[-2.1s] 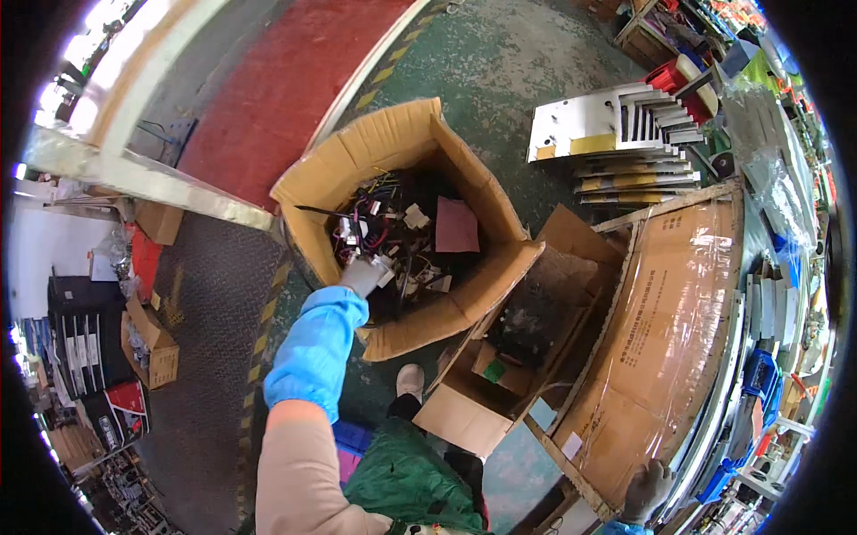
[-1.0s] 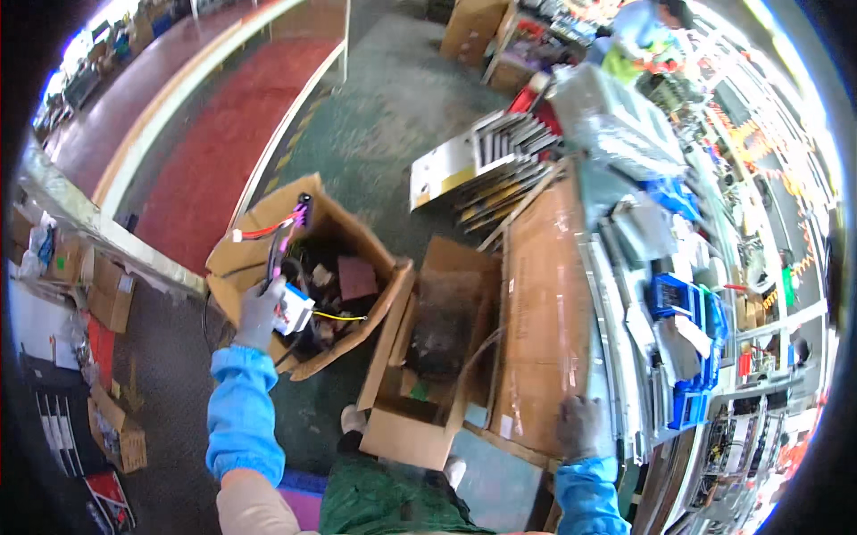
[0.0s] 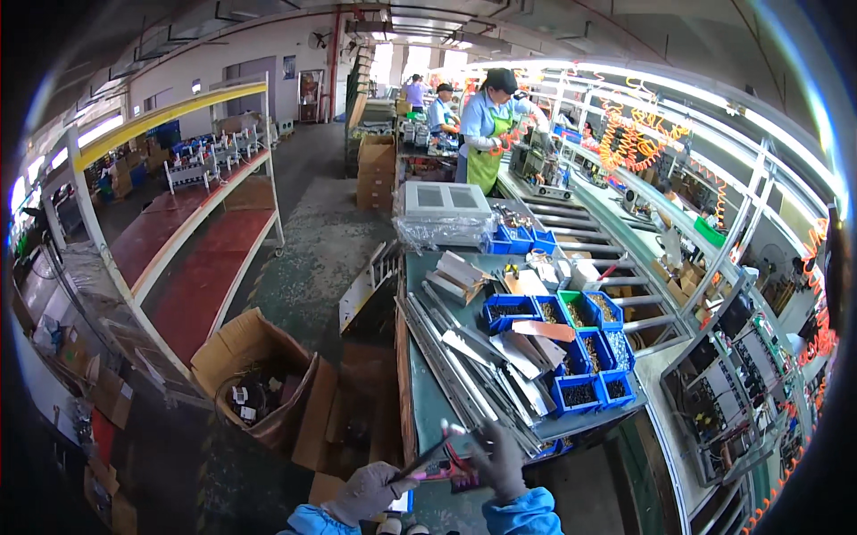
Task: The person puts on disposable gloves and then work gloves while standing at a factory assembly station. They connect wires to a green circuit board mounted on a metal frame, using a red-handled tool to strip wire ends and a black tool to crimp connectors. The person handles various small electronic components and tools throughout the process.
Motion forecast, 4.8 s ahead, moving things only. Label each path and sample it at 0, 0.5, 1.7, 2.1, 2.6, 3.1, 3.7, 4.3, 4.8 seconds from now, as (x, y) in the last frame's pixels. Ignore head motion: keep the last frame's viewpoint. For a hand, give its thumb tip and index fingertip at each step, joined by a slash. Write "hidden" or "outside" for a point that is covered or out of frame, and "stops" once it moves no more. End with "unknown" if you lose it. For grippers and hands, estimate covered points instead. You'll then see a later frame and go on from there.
white circuit breaker with attached wires: (399, 500) (472, 500) (718, 483) (728, 479) (789, 357) (776, 295) (775, 311) (774, 268) (765, 281)
left hand: (417, 486)/(400, 487) (480, 530)/(487, 504) (601, 518)/(600, 511) (696, 493)/(695, 487) (745, 362)/(747, 355) (743, 295)/(740, 288) (741, 307)/(737, 302) (754, 249)/(751, 248) (747, 287)/(748, 291)
right hand: (472, 451)/(486, 423) (477, 501)/(475, 488) (740, 474)/(737, 467) (740, 480)/(736, 474) unknown

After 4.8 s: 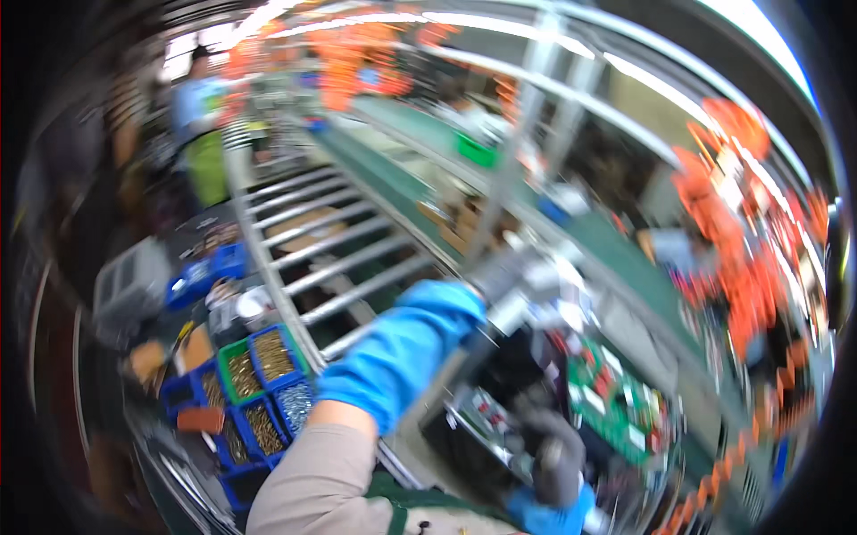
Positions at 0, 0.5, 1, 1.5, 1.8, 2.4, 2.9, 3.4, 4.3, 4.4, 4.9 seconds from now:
white circuit breaker with attached wires: (556, 294) (568, 318) (556, 334) (589, 312) (559, 326) stops
red-handled brush: hidden hidden hidden hidden hidden hidden hidden (272, 297) (251, 270) stops
left hand: (541, 259)/(549, 261) (538, 288)/(540, 279) (493, 342)/(501, 320) (544, 296)/(547, 285) (500, 334)/(499, 307) (377, 439)/(373, 424) (291, 379)/(285, 371) (289, 312)/(288, 304) (257, 337)/(254, 330) (263, 336)/(259, 329) (272, 341)/(264, 329)
right hand: (563, 430)/(548, 404) (557, 372)/(582, 344) (568, 375)/(594, 352) (591, 357)/(603, 342) (563, 367)/(592, 349) (444, 450)/(441, 431) (346, 413)/(341, 396) (303, 375)/(303, 366) (290, 279)/(287, 284) (282, 283)/(281, 287) (276, 285)/(277, 293)

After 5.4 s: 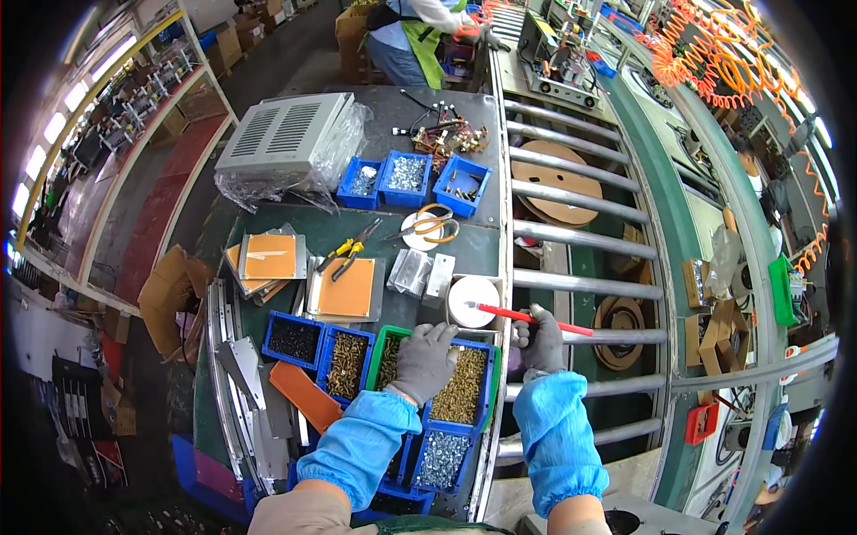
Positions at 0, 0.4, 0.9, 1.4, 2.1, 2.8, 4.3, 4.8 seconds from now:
red-handled brush: (528, 318) (523, 318) (532, 342) (579, 370) (699, 428) (750, 343) (587, 479) hidden
left hand: (456, 351)/(453, 327) (456, 351)/(452, 327) (455, 349)/(452, 324) (459, 367)/(457, 340) (584, 168)/(584, 151) (233, 201)/(227, 154) (514, 430)/(523, 436) outside
right hand: (536, 304)/(526, 311) (526, 305)/(516, 310) (550, 338)/(540, 336) (604, 392)/(588, 377) (694, 475)/(703, 447) (753, 369)/(758, 344) (605, 508)/(603, 470) unknown

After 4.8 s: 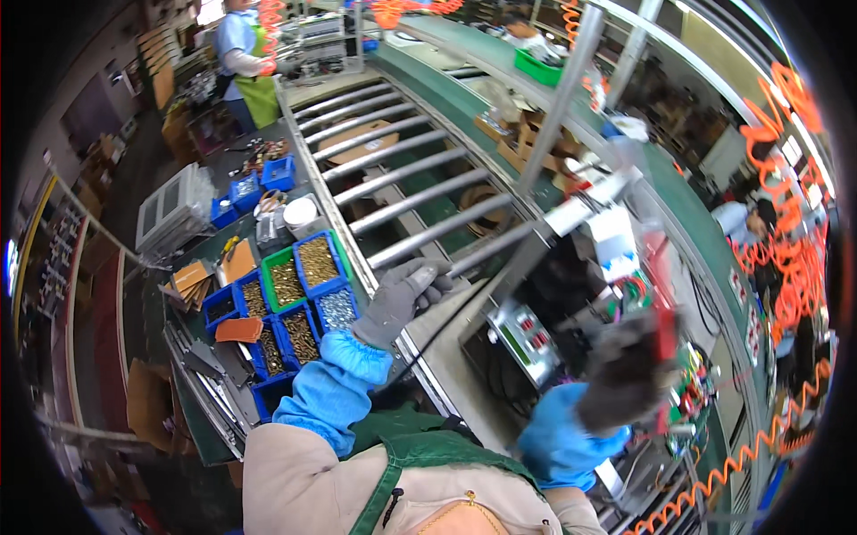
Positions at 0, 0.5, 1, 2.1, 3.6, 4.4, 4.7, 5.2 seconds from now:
white circuit breaker with attached wires: (612, 241) (612, 241) (612, 241) (612, 241) (612, 241) (641, 226) (653, 219) (625, 207)
red-handled brush: (660, 297) (718, 393) (721, 361) (718, 381) (718, 339) (676, 323) (673, 307) (686, 309)
left hand: (426, 274)/(443, 272) (567, 418)/(585, 398) (549, 351)/(547, 334) (593, 247)/(632, 236) (589, 229)/(618, 185) (615, 227)/(665, 210) (633, 220)/(676, 203) (605, 356)/(619, 338)
right hand: (668, 370)/(661, 307) (716, 450)/(727, 412) (726, 415)/(731, 377) (720, 433)/(729, 397) (717, 388)/(727, 354) (623, 317)/(662, 302) (640, 295)/(677, 281) (667, 297)/(697, 277)

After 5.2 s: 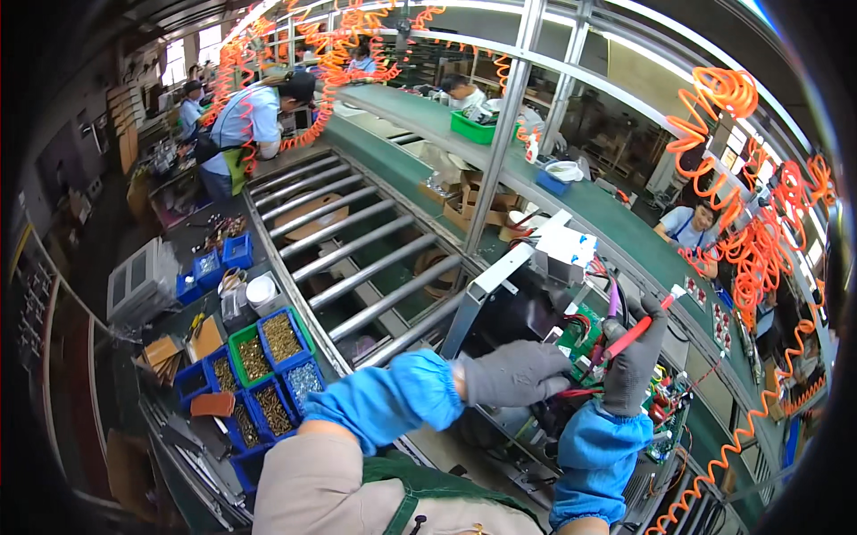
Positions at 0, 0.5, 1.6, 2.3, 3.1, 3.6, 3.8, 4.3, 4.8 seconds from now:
white circuit breaker with attached wires: (562, 251) (555, 250) (535, 262) (565, 268) stops
red-handled brush: (637, 330) (658, 323) (737, 460) (567, 263) (677, 295) (701, 486) (658, 500) (679, 491) (631, 500)
rectangular metal-backed module with purple leads: hidden hidden hidden (539, 461) (549, 429) (574, 425) (586, 419) (592, 409) (597, 415)
left hand: (563, 391)/(575, 372) (581, 423)/(584, 390) (651, 396)/(644, 377) (586, 444)/(609, 433) (587, 391)/(599, 401) (604, 386)/(612, 386) (608, 380)/(613, 380) stops
right hand: (615, 325)/(643, 298) (642, 313)/(647, 300) (730, 514)/(744, 479) (549, 281)/(556, 253) (659, 284)/(663, 263) (718, 520)/(710, 498) (670, 531)/(675, 512) (663, 525)/(673, 508) (612, 506)/(629, 495)

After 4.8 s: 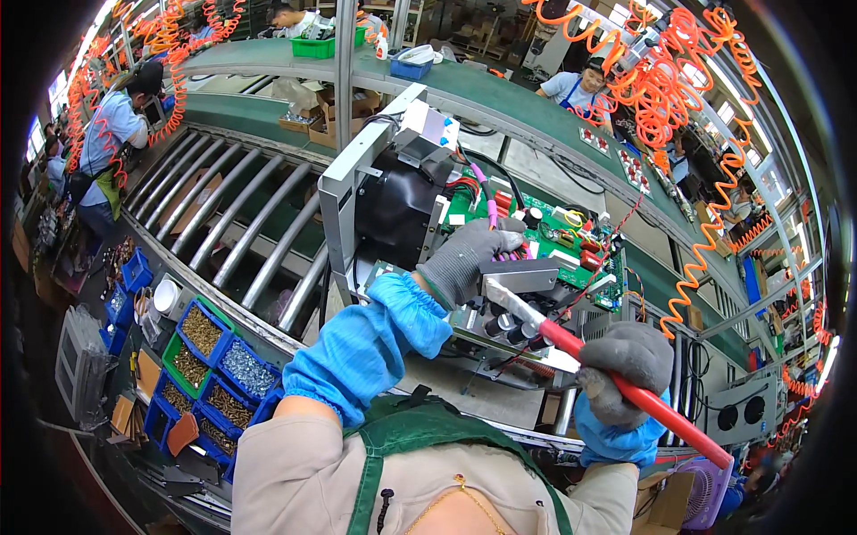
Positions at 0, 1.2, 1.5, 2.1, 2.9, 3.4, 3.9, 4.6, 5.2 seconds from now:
red-handled brush: (596, 361) (586, 381) (597, 368) (627, 366) (621, 326) (352, 379) (155, 371) (210, 260) (211, 260)
rectangular metal-backed module with purple leads: (520, 278) (507, 282) (506, 286) (501, 286) (471, 320) hidden hidden hidden hidden
left hand: (517, 236)/(521, 235) (509, 242)/(516, 233) (508, 245)/(515, 235) (502, 244)/(508, 232) (480, 274)/(484, 250) (342, 379)/(363, 357) (159, 353)/(165, 349) (188, 322)/(190, 314) (184, 325)/(181, 322)
right hand: (577, 374)/(591, 357) (577, 382)/(591, 378) (585, 360)/(595, 354) (602, 365)/(611, 362) (634, 373)/(641, 357) (364, 396)/(359, 384) (335, 371)/(329, 360) (218, 241)/(212, 254) (209, 250)/(210, 257)

